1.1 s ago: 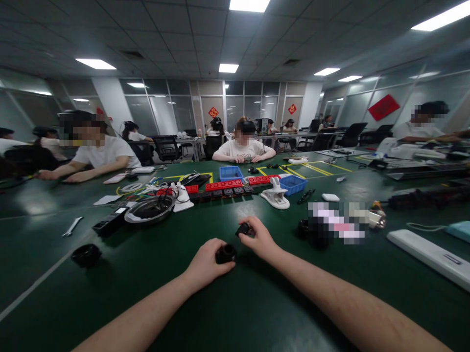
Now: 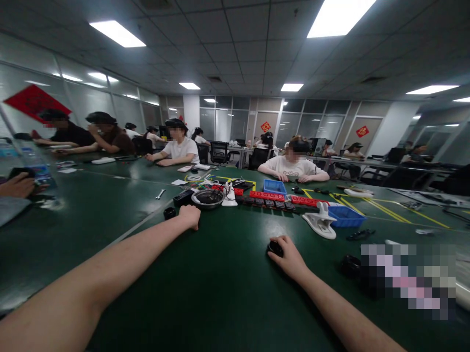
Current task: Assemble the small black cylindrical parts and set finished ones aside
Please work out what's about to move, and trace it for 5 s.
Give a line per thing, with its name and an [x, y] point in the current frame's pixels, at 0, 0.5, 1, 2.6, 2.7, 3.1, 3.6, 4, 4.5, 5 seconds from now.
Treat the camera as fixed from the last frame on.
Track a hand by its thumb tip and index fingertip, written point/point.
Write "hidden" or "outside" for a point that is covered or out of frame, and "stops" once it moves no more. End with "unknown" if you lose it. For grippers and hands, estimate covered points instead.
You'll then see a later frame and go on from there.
black plastic ring: [275, 248] [273, 249] [273, 249] [192, 212] [191, 214] stops
left hand: [197, 231]/[199, 220] [208, 228]/[207, 217] [271, 258]/[272, 234] [196, 217]/[196, 207] [194, 220]/[195, 209] [192, 220]/[192, 211] [191, 220]/[189, 211] [235, 247]/[237, 230] [292, 288]/[296, 274] [283, 267]/[285, 248]
right hand: [272, 253]/[270, 240] [270, 252]/[269, 238] [277, 243]/[283, 226] [278, 241]/[279, 230] [278, 242]/[278, 231] [277, 243]/[276, 232] [277, 243]/[276, 232] [277, 242]/[276, 232] [311, 223]/[307, 213] [355, 265]/[345, 251]

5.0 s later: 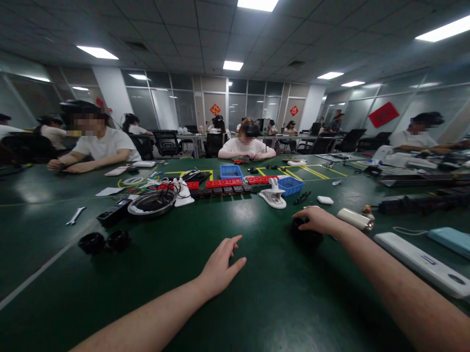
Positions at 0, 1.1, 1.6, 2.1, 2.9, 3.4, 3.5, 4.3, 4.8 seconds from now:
black cylindrical part with collar: [300, 225] [226, 245] [227, 242] [231, 246] stops
left hand: [243, 258]/[243, 237] [226, 255]/[229, 239] [229, 247]/[227, 236] [231, 256]/[234, 241] [231, 254]/[229, 241] [231, 257]/[233, 240] stops
right hand: [301, 227]/[292, 218] [232, 260]/[223, 245] [224, 252]/[234, 243] [237, 261]/[231, 250] [227, 267]/[230, 244] [237, 260]/[230, 250] [237, 259]/[230, 250] [230, 266]/[229, 246] [237, 261]/[229, 250]

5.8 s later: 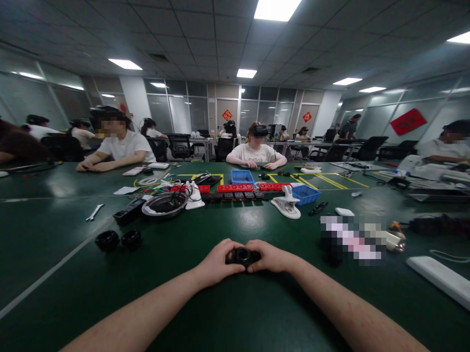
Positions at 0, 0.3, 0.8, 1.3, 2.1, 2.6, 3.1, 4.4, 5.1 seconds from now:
right hand: [249, 273]/[243, 259] [249, 272]/[245, 261] [237, 275]/[246, 255] [249, 274]/[241, 260] [237, 277]/[244, 254] [247, 276]/[243, 261] [243, 275]/[246, 260] [245, 275]/[247, 260] [247, 273]/[242, 260]

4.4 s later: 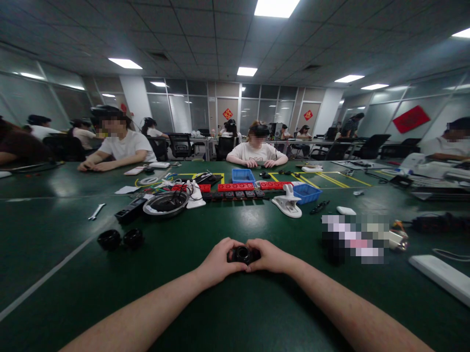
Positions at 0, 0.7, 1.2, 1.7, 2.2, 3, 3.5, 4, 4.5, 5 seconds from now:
right hand: [246, 273]/[249, 258] [249, 272]/[243, 259] [248, 272]/[244, 259] [239, 278]/[247, 256] [249, 272]/[244, 261] [239, 274]/[242, 250] [250, 270]/[244, 259] [245, 274]/[248, 257] [246, 276]/[241, 253] [250, 271]/[241, 257]

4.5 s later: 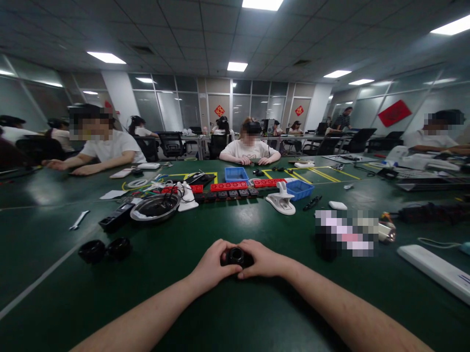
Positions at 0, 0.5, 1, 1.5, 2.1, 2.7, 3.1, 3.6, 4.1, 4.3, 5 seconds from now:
right hand: [240, 281]/[234, 256] [244, 274]/[235, 261] [243, 275]/[237, 260] [235, 282]/[234, 254] [244, 272]/[236, 260] [231, 274]/[240, 255] [244, 276]/[237, 264] [241, 280]/[240, 260] [234, 284]/[235, 255] [243, 278]/[236, 261] [235, 274]/[242, 259]

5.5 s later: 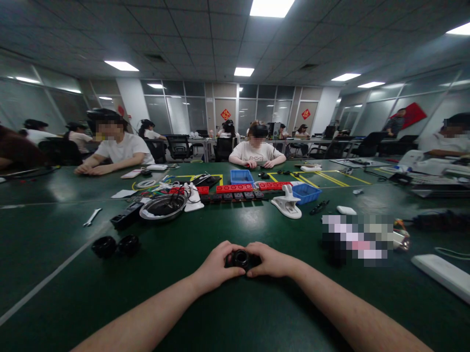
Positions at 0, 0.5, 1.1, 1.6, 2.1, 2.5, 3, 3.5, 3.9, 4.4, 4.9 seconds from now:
right hand: [249, 279]/[242, 262] [248, 277]/[245, 263] [239, 285]/[244, 259] [250, 275]/[243, 264] [244, 279]/[247, 262] [241, 284]/[241, 256] [248, 274]/[243, 262] [244, 279]/[246, 261] [237, 282]/[244, 259] [248, 277]/[242, 262] [243, 278]/[247, 261]

